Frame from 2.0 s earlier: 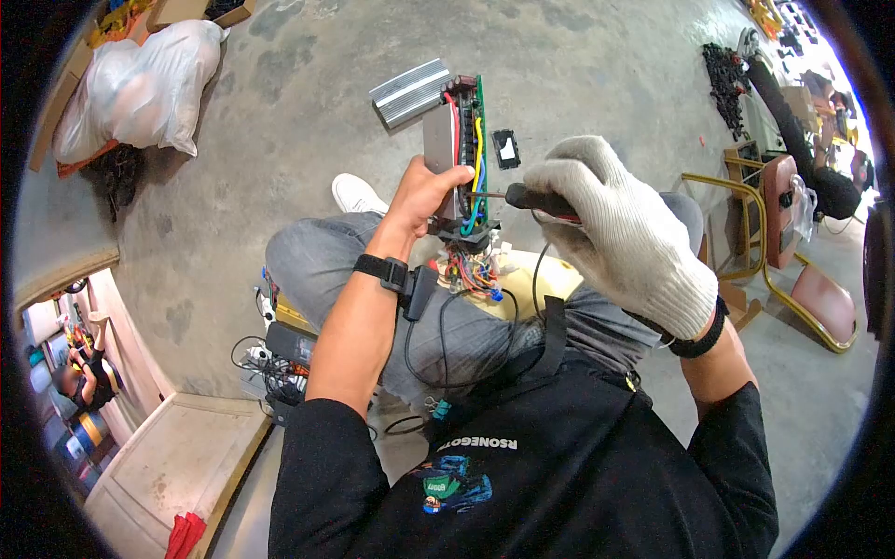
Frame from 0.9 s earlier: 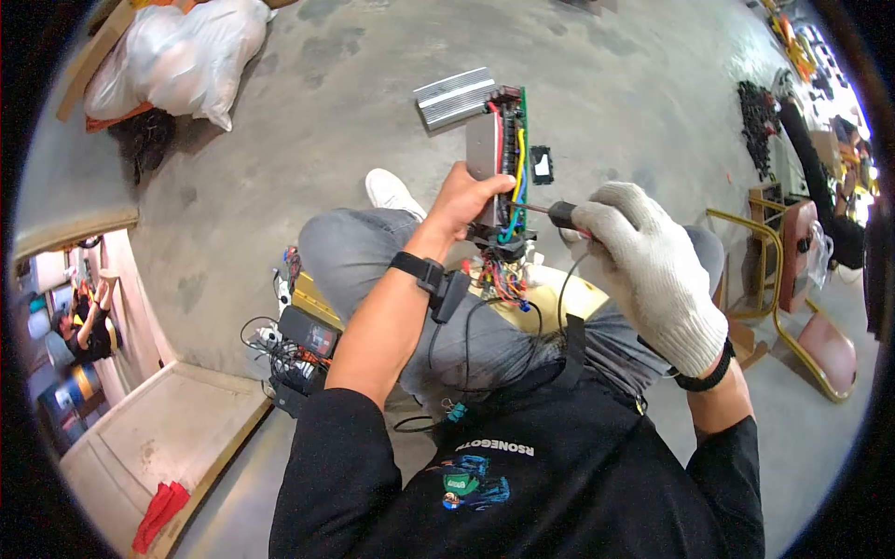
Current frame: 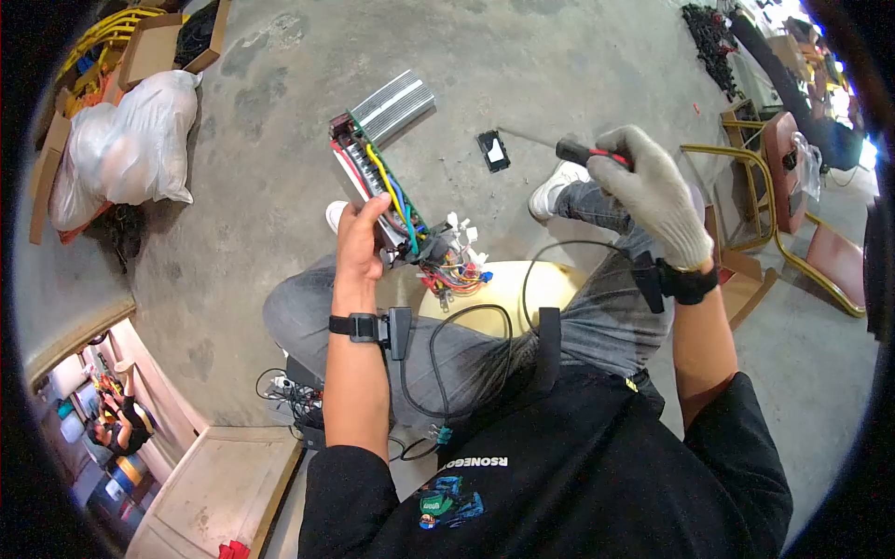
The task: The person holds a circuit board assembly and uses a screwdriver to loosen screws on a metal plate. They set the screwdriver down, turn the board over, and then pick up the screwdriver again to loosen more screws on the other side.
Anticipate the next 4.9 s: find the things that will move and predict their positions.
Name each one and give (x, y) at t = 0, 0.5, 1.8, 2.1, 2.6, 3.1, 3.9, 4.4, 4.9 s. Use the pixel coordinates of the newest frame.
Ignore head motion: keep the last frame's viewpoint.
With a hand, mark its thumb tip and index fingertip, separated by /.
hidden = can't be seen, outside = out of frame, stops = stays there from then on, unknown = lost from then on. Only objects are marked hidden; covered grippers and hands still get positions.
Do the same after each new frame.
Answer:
circuit board assembly with metal plate and colored wires: (378, 193) (393, 188) (398, 193) (397, 191) (391, 180) stops
screwdriver with black and red handle: (568, 150) (533, 198) (517, 214) (509, 206) (487, 194) (485, 194) (515, 183) (501, 193) (506, 199)
left hand: (384, 194)/(390, 193) (395, 193)/(400, 191) (402, 196)/(392, 192) (403, 195)/(393, 191) (399, 181)/(394, 177) (399, 183)/(395, 180) (386, 200)/(409, 163) (382, 209)/(408, 164) (385, 204)/(417, 169)
right hand: (601, 166)/(607, 148) (541, 196)/(546, 210) (523, 216)/(528, 221) (515, 211)/(519, 216) (493, 197)/(495, 199) (492, 197)/(494, 199) (544, 197)/(542, 178) (532, 216)/(528, 183) (543, 221)/(538, 190)

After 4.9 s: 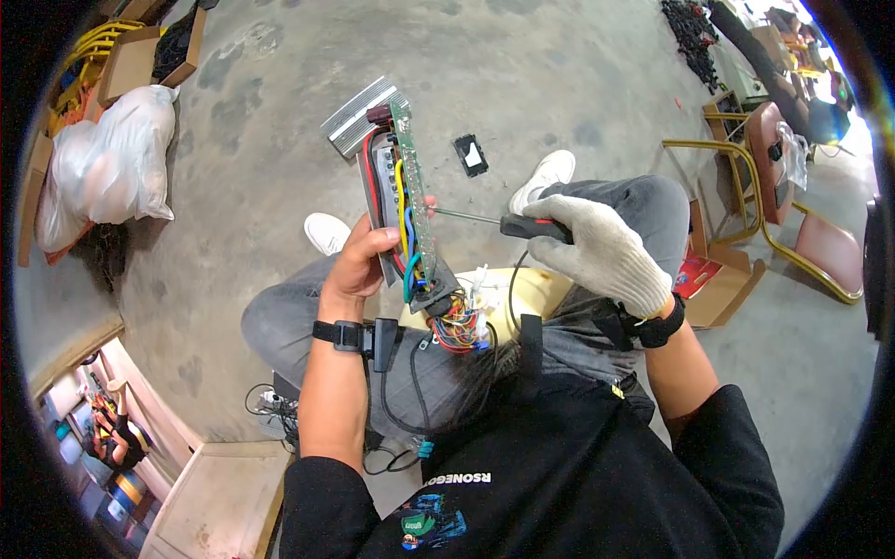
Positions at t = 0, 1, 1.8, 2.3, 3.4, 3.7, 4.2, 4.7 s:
screwdriver with black and red handle: (509, 224) (509, 225) (505, 225) (506, 223) (501, 221) (499, 220) (508, 213) (540, 236)
right hand: (545, 245)/(538, 214) (540, 245)/(536, 211) (541, 240)/(537, 213) (542, 241)/(538, 211) (534, 246)/(538, 213) (531, 246)/(535, 209) (536, 239)/(542, 203) (600, 262)/(605, 219)

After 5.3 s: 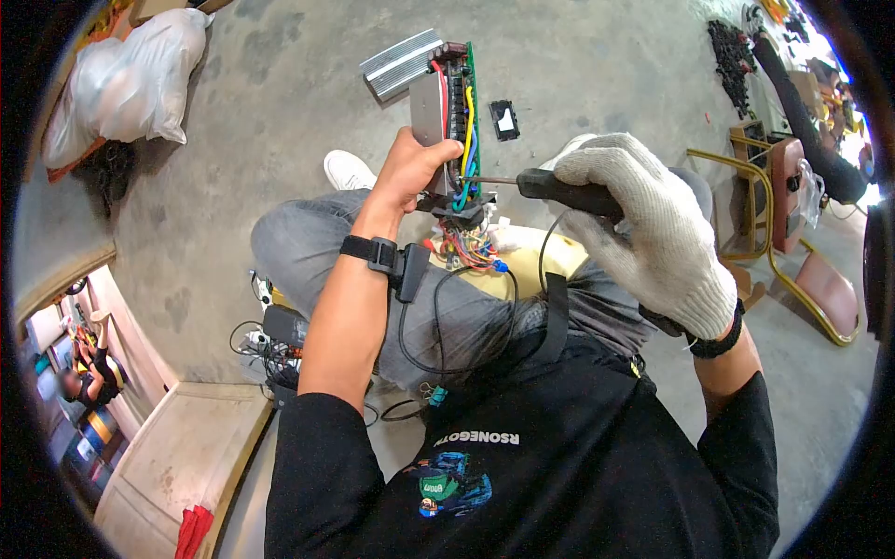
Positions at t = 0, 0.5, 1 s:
screwdriver with black and red handle: (537, 184) (524, 183) (513, 184)
right hand: (577, 218)/(577, 173) (572, 215)/(552, 174) (556, 217)/(533, 181)

